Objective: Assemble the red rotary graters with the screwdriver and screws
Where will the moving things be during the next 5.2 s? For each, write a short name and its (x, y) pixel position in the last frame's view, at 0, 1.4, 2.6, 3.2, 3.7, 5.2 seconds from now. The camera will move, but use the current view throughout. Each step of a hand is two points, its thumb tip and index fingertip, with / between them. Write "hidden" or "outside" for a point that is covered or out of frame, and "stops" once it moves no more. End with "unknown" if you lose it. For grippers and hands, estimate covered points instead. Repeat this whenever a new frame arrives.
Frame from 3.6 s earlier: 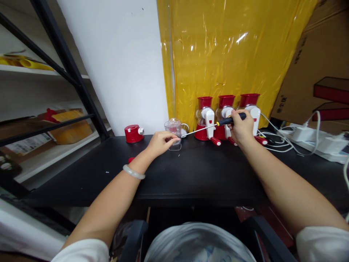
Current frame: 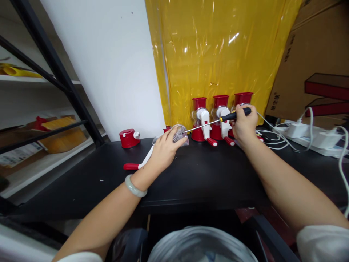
right hand: (237, 105)/(240, 109) (242, 103)/(238, 109) (241, 105)/(234, 108) (243, 106)/(234, 109) stops

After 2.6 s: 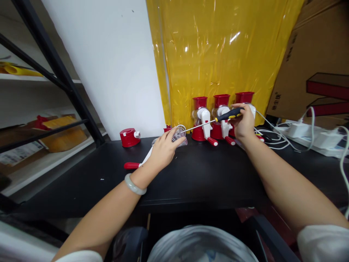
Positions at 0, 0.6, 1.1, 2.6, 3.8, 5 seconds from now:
right hand: (242, 105)/(235, 108) (244, 105)/(234, 108) (237, 104)/(234, 108) (239, 104)/(232, 109) (235, 104)/(229, 108) (233, 107)/(229, 108)

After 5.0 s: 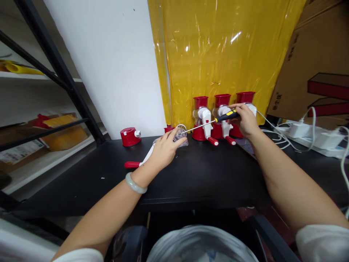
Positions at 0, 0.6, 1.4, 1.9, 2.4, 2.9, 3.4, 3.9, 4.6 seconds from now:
left hand: (173, 148)/(185, 138) (173, 148)/(185, 139) (173, 148)/(185, 138) (173, 148)/(185, 139) (173, 148)/(184, 139) (173, 148)/(185, 139) (173, 149)/(186, 140) (174, 147)/(182, 133) (174, 147)/(178, 129)
right hand: (234, 106)/(230, 108) (236, 107)/(230, 108) (234, 108)/(229, 107) (238, 105)/(230, 108) (234, 106)/(230, 113) (234, 107)/(230, 108) (235, 104)/(234, 115) (234, 110)/(234, 107) (232, 105)/(234, 110)

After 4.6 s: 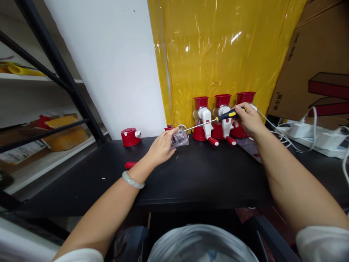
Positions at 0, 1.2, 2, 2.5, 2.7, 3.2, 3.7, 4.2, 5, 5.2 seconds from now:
black and yellow screwdriver: (217, 119) (219, 120) (221, 118) (225, 120) (212, 131) (205, 136) (207, 132) (209, 135) stops
clear plastic grater housing: (179, 137) (180, 137) (181, 137) (178, 135) (177, 134) (172, 135) stops
left hand: (175, 148)/(179, 129) (175, 148)/(183, 131) (176, 147)/(183, 128) (174, 145)/(177, 124) (177, 144)/(169, 121) (173, 141)/(158, 122) (167, 133)/(158, 122) (180, 155)/(179, 153) (176, 165)/(178, 160) (177, 164)/(181, 159)
right hand: (233, 105)/(235, 110) (237, 103)/(238, 111) (242, 101)/(240, 109) (245, 101)/(242, 109) (223, 112)/(224, 119) (213, 120)/(216, 125) (219, 115)/(220, 122) (219, 117)/(220, 123) stops

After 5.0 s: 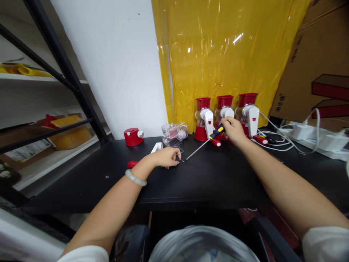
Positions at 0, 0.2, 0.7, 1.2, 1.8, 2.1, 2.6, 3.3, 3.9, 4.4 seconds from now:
black and yellow screwdriver: (211, 138) (210, 137) (214, 133) (216, 131) (216, 131) (215, 131) (216, 131) (215, 131) (214, 131) (213, 131)
small metal screw: (184, 162) (183, 160) (183, 153) (183, 151) stops
left hand: (178, 164)/(180, 160) (179, 163)/(182, 159) (184, 157)/(183, 157) (183, 154)/(183, 154) (184, 155)/(183, 154) (183, 154)/(182, 154) (184, 154)/(182, 154) (184, 153)/(182, 155) (183, 154)/(180, 155) (181, 153)/(179, 156)
right hand: (221, 120)/(222, 125) (221, 119)/(222, 124) (227, 114)/(227, 120) (232, 111)/(231, 118) (232, 111)/(231, 118) (232, 111)/(231, 118) (232, 111)/(232, 118) (232, 111)/(231, 118) (230, 113)/(229, 119) (228, 113)/(228, 119)

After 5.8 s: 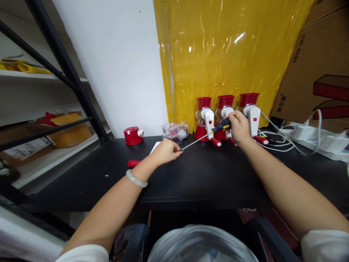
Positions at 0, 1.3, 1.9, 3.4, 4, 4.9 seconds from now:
black and yellow screwdriver: (213, 131) (233, 118) (229, 122) (225, 125) stops
clear plastic grater housing: (174, 133) (178, 138) (179, 139) stops
left hand: (181, 152)/(179, 155) (179, 143)/(168, 127) (181, 147)/(173, 130) (183, 150)/(176, 129) stops
right hand: (228, 115)/(227, 119) (256, 109)/(253, 111) (249, 110)/(246, 114) (245, 109)/(240, 115) (244, 110)/(240, 116) (239, 110)/(237, 116)

